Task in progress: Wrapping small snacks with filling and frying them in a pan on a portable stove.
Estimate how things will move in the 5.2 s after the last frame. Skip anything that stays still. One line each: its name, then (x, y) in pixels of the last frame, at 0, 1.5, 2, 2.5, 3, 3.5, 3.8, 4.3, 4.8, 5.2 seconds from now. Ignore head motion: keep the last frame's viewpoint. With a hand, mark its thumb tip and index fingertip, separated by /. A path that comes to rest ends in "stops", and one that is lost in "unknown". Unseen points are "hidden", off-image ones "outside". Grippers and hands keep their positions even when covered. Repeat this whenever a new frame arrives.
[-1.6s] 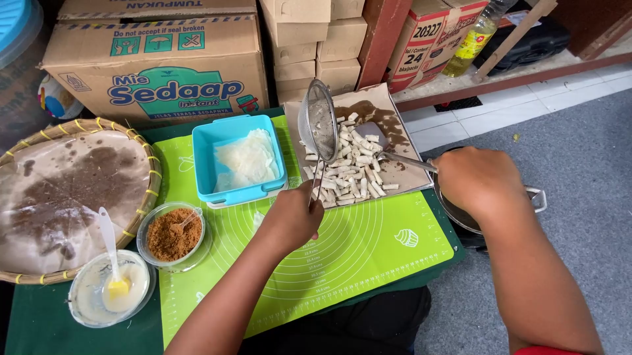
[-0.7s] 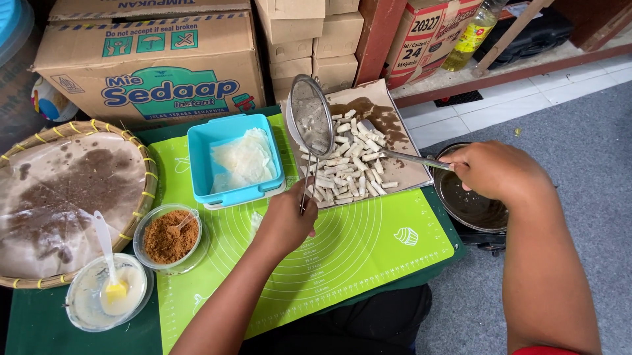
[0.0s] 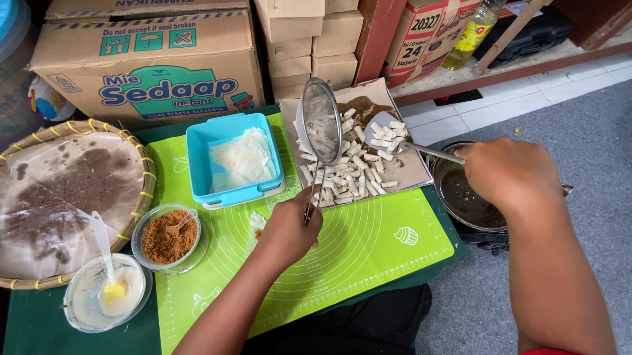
metal mesh strainer: (320, 122) (316, 120) (322, 123) (351, 123) (412, 124) (452, 143) (456, 151) (454, 151) (446, 146) (385, 122)
long-handled metal spatula: (421, 149) (406, 156) (415, 150) (440, 148) (492, 158) (521, 194) (507, 205) (525, 199) (526, 189) (528, 182)
larger scoop of small white rolls: (388, 136) (371, 140) (374, 135) (398, 130) (458, 133) (497, 168) (486, 182) (473, 190) stops
left hand: (316, 209)/(320, 186) (318, 205)/(319, 183) (323, 210)/(323, 186) (347, 206)/(350, 186) (403, 200)/(406, 190) (438, 211)/(444, 198) (441, 217)/(447, 204) (438, 219)/(444, 205) (429, 218)/(432, 198) (380, 202)/(380, 180)
right hand: (485, 163)/(454, 159) (468, 159)/(444, 163) (477, 154)/(465, 176) (500, 156)/(480, 158) (555, 172)/(534, 175) (569, 212)/(553, 209) (551, 227)/(530, 223) (559, 226)/(537, 216) (567, 217)/(544, 212) (568, 208)/(549, 195)

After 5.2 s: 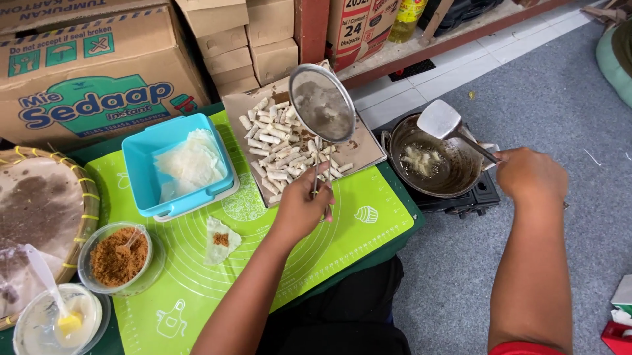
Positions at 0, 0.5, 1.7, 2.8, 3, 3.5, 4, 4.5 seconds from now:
metal mesh strainer: (322, 106) (272, 114) (259, 120) (345, 116) (371, 122) (372, 126) (332, 114) (368, 108)
long-handled metal spatula: (473, 145) (398, 107) (347, 136) (444, 138) (467, 158) (482, 154) (444, 120) (450, 127)
smaller scoop of small white rolls: hidden hidden hidden (393, 117) (421, 136) (434, 153) hidden hidden
left hand: (329, 188)/(328, 165) (291, 192)/(285, 172) (279, 208)/(275, 182) (347, 202)/(348, 172) (366, 206)/(372, 185) (367, 208)/(372, 183) (343, 188)/(339, 165) (361, 192)/(367, 166)
right hand: (510, 165)/(494, 154) (438, 121)/(423, 116) (394, 129)/(402, 152) (499, 147)/(483, 149) (512, 170)/(499, 173) (508, 178)/(496, 171) (484, 151)/(470, 136) (497, 158)/(478, 146)

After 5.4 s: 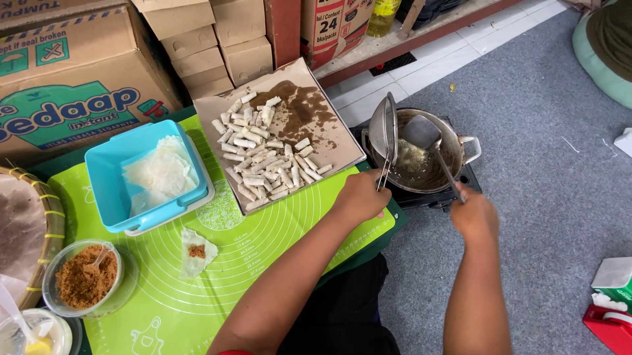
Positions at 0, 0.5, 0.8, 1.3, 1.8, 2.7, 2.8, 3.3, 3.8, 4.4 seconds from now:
long-handled metal spatula: (444, 168) (439, 178) (437, 178) (441, 176) (437, 176) (439, 175) (435, 177) (450, 174) (441, 178) (452, 175)
left hand: (383, 193)/(383, 176) (380, 196)/(381, 177) (380, 196)/(381, 177) (377, 198)/(378, 179) (375, 197)/(375, 178) (380, 186)/(380, 176) (379, 185)/(379, 176) (379, 185)/(379, 175) (383, 181)/(388, 182) (387, 179)/(391, 182)
right hand: (457, 208)/(453, 191) (441, 209)/(442, 190) (443, 211)/(443, 192) (450, 204)/(449, 188) (450, 209)/(447, 193) (453, 207)/(452, 190) (451, 208)/(448, 192) (458, 204)/(458, 187) (452, 209)/(449, 193) (461, 207)/(460, 190)

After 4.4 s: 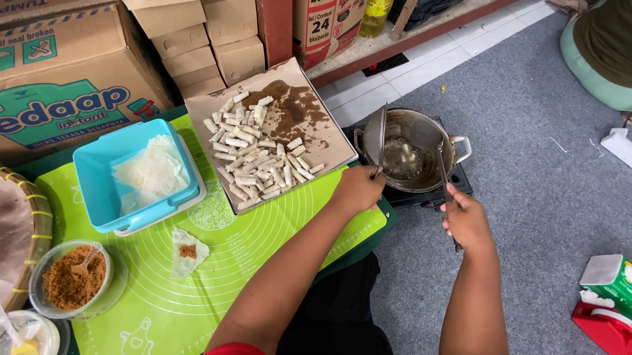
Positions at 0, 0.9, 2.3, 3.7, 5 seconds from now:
metal mesh strainer: (377, 138) (343, 104) (277, 97) stops
long-handled metal spatula: (442, 174) (423, 152) (313, 137) (312, 149) (312, 149)
left hand: (379, 177)/(383, 181) (339, 169)/(344, 152) (303, 199)/(295, 176) (247, 215)/(242, 189) (166, 275)/(144, 242)
right hand: (451, 206)/(450, 189) (438, 196)/(435, 167) (338, 180)/(332, 156) (279, 185)/(268, 171) (188, 256)/(196, 253)

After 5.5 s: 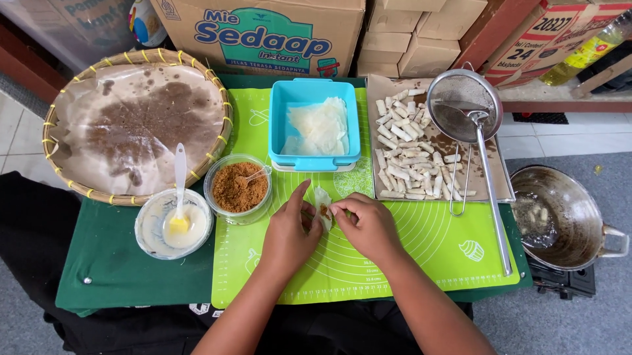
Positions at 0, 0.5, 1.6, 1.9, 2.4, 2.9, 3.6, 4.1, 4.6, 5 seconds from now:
left hand: (315, 221)/(306, 182) (312, 220)/(301, 183) (318, 229)/(313, 186) (317, 230)/(320, 190) (319, 230)/(323, 192) (318, 228)/(316, 190) (317, 222)/(309, 177) (312, 212)/(312, 166) (315, 217)/(307, 173) (314, 224)/(306, 182)
right hand: (337, 211)/(333, 209) (331, 218)/(331, 211) (339, 218)/(339, 214) stops

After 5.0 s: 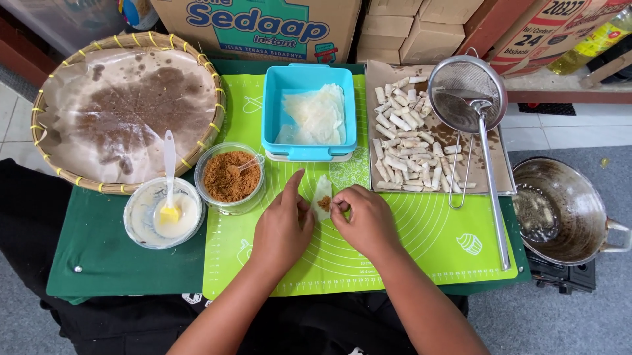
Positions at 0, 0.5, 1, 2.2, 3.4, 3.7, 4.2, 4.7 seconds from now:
left hand: (306, 215)/(299, 171) (312, 212)/(284, 165) (312, 213)/(289, 166) (319, 211)/(311, 176) (317, 214)/(317, 210) (315, 217)/(315, 213) (318, 215)/(317, 210) (321, 206)/(318, 208)
right hand: (335, 208)/(335, 204) (330, 207)/(331, 201) (330, 204)/(327, 204) (335, 207)/(328, 204) (333, 210)/(329, 207) (334, 217)/(330, 215) (331, 208)/(333, 207) (333, 214)/(335, 209)

